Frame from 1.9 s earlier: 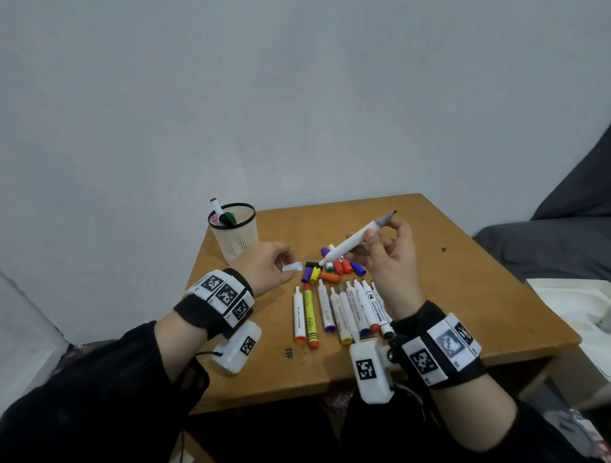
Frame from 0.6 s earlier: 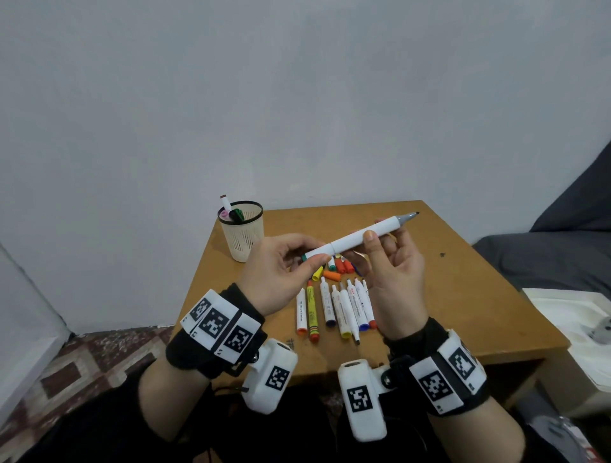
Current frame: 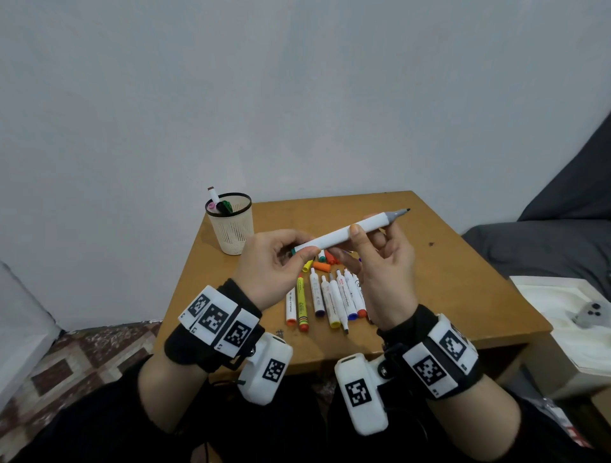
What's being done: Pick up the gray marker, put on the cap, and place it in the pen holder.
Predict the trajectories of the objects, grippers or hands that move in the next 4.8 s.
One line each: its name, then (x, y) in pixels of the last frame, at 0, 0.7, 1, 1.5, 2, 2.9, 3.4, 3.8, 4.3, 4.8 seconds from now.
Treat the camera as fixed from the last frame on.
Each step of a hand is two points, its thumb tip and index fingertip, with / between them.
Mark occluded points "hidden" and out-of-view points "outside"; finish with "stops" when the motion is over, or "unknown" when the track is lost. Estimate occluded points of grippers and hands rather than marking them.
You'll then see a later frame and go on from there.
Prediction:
white dual-tip marker with gray neck: (355, 230) (358, 201) (324, 218) (331, 228) (336, 234) (332, 230) (328, 245) (312, 240) (222, 177) (225, 196)
white cap with green end: (305, 247) (354, 230) (363, 231) (379, 231) (395, 231) (423, 234) (412, 255) (322, 216) (247, 184) hidden
white cap with green end: hidden (284, 256) (284, 256) (288, 241) (285, 236) (286, 226) (284, 242) (270, 235) (191, 169) hidden
left hand: (314, 249)/(319, 241) (290, 239)/(288, 234) (293, 254)/(278, 250) (286, 247)/(282, 242) (289, 241)/(299, 231) (298, 228)/(306, 221) (299, 242)/(301, 243) (286, 240)/(290, 234) (201, 170)/(200, 163) (211, 189)/(212, 179)
right hand: (353, 228)/(358, 223) (351, 200)/(349, 177) (336, 224)/(314, 200) (333, 231)/(320, 216) (332, 233)/(320, 225) (325, 232)/(324, 228) (334, 244)/(322, 247) (303, 245)/(301, 239) (309, 238)/(289, 233) (287, 280)/(272, 283)

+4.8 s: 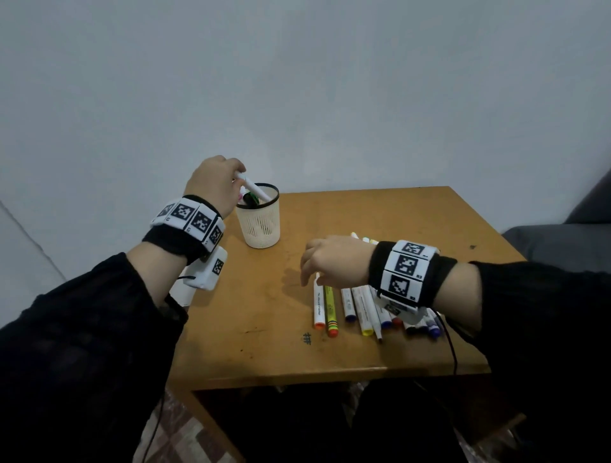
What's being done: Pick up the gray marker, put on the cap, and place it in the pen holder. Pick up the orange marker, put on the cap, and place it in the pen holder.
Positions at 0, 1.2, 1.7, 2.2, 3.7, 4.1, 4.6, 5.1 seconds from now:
white marker with orange end: (319, 305) (319, 305) (330, 316) (335, 262) (435, 255) (417, 248) (400, 245) (392, 244)
orange cap: hidden hidden hidden hidden (361, 246) (347, 239) (348, 252) (339, 242)
left hand: (239, 179)/(241, 168) (260, 179)/(265, 164) (264, 226)/(267, 218) (303, 231)/(306, 227) (364, 249)/(371, 237) (349, 250)/(354, 233) (349, 262)/(356, 244) (340, 247)/(351, 227)
right hand: (317, 282)/(301, 283) (318, 302)/(306, 309) (327, 303)/(316, 308) (350, 264)/(330, 262) (453, 250)/(466, 236) (433, 247)/(450, 238) (414, 240)/(430, 231) (399, 240)/(412, 236)

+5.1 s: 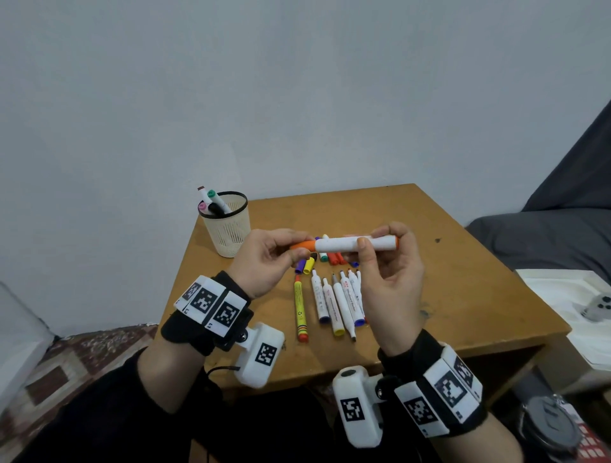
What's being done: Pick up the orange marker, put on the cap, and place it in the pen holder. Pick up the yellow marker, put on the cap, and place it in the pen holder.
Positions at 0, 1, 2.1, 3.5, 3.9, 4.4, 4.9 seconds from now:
white marker with orange end: (353, 244) (230, 179) (228, 208) stops
orange cap: (304, 246) (190, 183) (222, 199) (217, 203) stops
yellow Marker 70 with red end: (300, 308) (300, 308) (260, 304) (367, 224) (370, 235) (382, 231) (356, 256)
black cap: (310, 255) (310, 255) (310, 255) (310, 255) (307, 234) (308, 264) (302, 284)
left hand: (306, 251)/(315, 230) (197, 182)/(198, 174) (216, 197)/(220, 180) (310, 253)/(308, 250) (311, 236)/(311, 227) (317, 270)/(321, 253) (313, 290)/(315, 273)
right hand: (359, 240)/(370, 235) (293, 274)/(274, 274) (271, 294)/(256, 293) (364, 224)/(374, 205) (372, 231)/(383, 213) (389, 225)/(403, 211) (358, 249)/(372, 229)

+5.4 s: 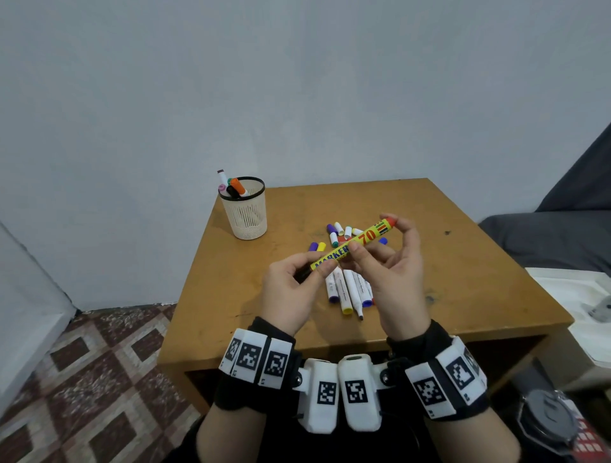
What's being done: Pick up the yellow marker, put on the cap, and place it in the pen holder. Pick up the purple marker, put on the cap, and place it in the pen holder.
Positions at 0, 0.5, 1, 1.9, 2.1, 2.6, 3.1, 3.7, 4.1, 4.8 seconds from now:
yellow Marker 70 with red end: (351, 245) (343, 261) (331, 281) (274, 214) (239, 162) (234, 167) (247, 188) stops
black cap: (303, 274) (295, 282) (286, 299) (228, 224) (200, 163) (212, 155) (242, 172) stops
white marker with purple end: (331, 287) (331, 287) (331, 287) (331, 287) (331, 287) (331, 287) (320, 291) (337, 204) (369, 208) (389, 223)
left hand: (332, 260)/(334, 253) (323, 269)/(326, 282) (327, 283)/(323, 296) (251, 223)/(259, 208) (218, 163)/(219, 151) (221, 160)/(223, 151) (235, 172)/(232, 162) (268, 174)/(272, 175) (306, 234)/(308, 229) (311, 252)/(315, 243)
right hand: (351, 245)/(378, 219) (342, 260)/(369, 242) (329, 280)/(350, 266) (337, 251)/(330, 237) (339, 256)/(320, 257) (328, 273)/(319, 282) (324, 279)/(309, 283) (346, 203)/(329, 178) (385, 201)/(384, 179) (404, 219)/(405, 197)

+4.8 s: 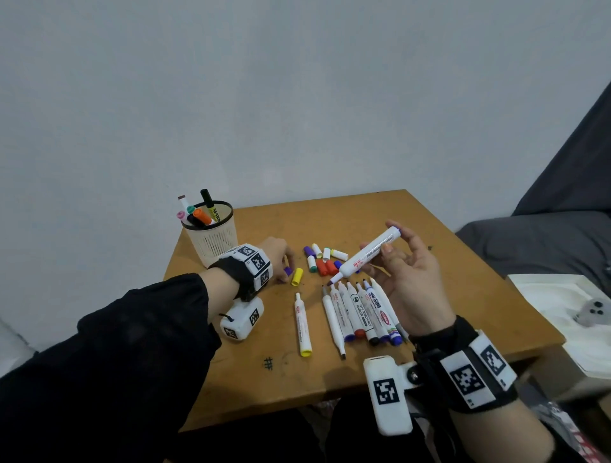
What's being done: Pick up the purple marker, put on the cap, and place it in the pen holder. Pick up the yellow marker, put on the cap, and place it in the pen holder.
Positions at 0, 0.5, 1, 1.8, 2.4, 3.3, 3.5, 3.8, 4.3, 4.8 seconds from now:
white marker with purple end: (367, 254) (370, 268) (354, 274) (303, 313) (301, 327) (175, 236) (175, 219) (177, 201) (190, 206) (207, 213)
purple cap: (287, 271) (289, 276) (289, 281) (259, 302) (262, 309) (150, 238) (149, 222) (153, 196) (171, 198) (200, 200)
white marker with yellow end: (303, 326) (303, 326) (303, 326) (303, 326) (303, 326) (266, 344) (267, 346) (263, 310) (315, 259) (350, 274)
left hand: (288, 281)/(292, 270) (292, 281)/(287, 268) (288, 292)/(275, 283) (304, 302)/(308, 276) (298, 296)/(302, 294) (181, 231)/(176, 216) (181, 219)/(176, 204) (179, 203)/(172, 189) (189, 204)/(180, 193) (205, 193)/(200, 184)
right hand: (383, 246)/(382, 221) (386, 255)/(387, 235) (375, 262)/(383, 244) (334, 284)/(343, 270) (328, 297)/(330, 287) (278, 331)/(256, 334) (269, 335)/(256, 334) (265, 310)/(252, 300) (323, 256)/(326, 237) (365, 265)/(376, 245)

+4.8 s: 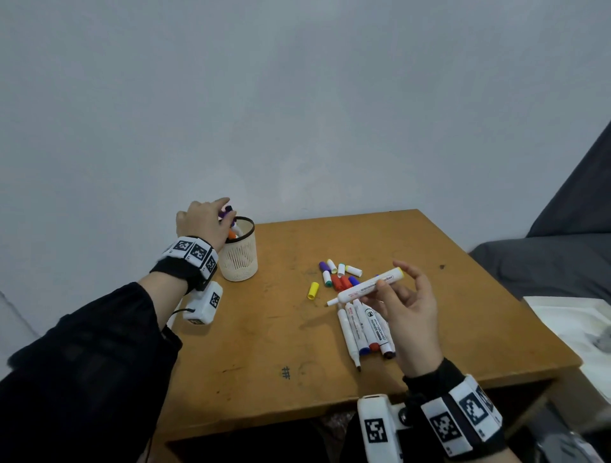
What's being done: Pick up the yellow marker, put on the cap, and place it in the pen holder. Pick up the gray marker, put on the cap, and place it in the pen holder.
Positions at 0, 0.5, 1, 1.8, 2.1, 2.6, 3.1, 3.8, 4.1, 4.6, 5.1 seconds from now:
purple cap: (226, 216) (237, 222) (248, 227) stops
white marker with yellow end: (367, 286) (375, 289) (391, 292) (390, 300) (387, 304) (359, 317) (347, 326) (301, 300) (235, 239) (217, 209) (230, 223)
yellow cap: (313, 290) (313, 290) (313, 290) (317, 299) (318, 321) (314, 344) (305, 347) (260, 312) (195, 241) (196, 193) (220, 203)
left hand: (231, 210)/(226, 201) (277, 227)/(285, 222) (309, 286)/(324, 287) (320, 305)/(322, 294) (321, 325)/(325, 312) (348, 335)/(350, 319) (344, 326)/(341, 329) (288, 303)/(290, 295) (226, 240)/(222, 225) (207, 203)/(209, 192) (230, 215)/(225, 204)
right hand: (381, 280)/(391, 261) (388, 282)/(400, 265) (403, 286)/(417, 269) (402, 295)/(417, 278) (401, 297)/(417, 280) (372, 305)/(383, 281) (354, 320)/(371, 299) (346, 304)/(349, 280) (345, 304)/(335, 298) (342, 326)/(330, 315) (334, 329)/(322, 321)

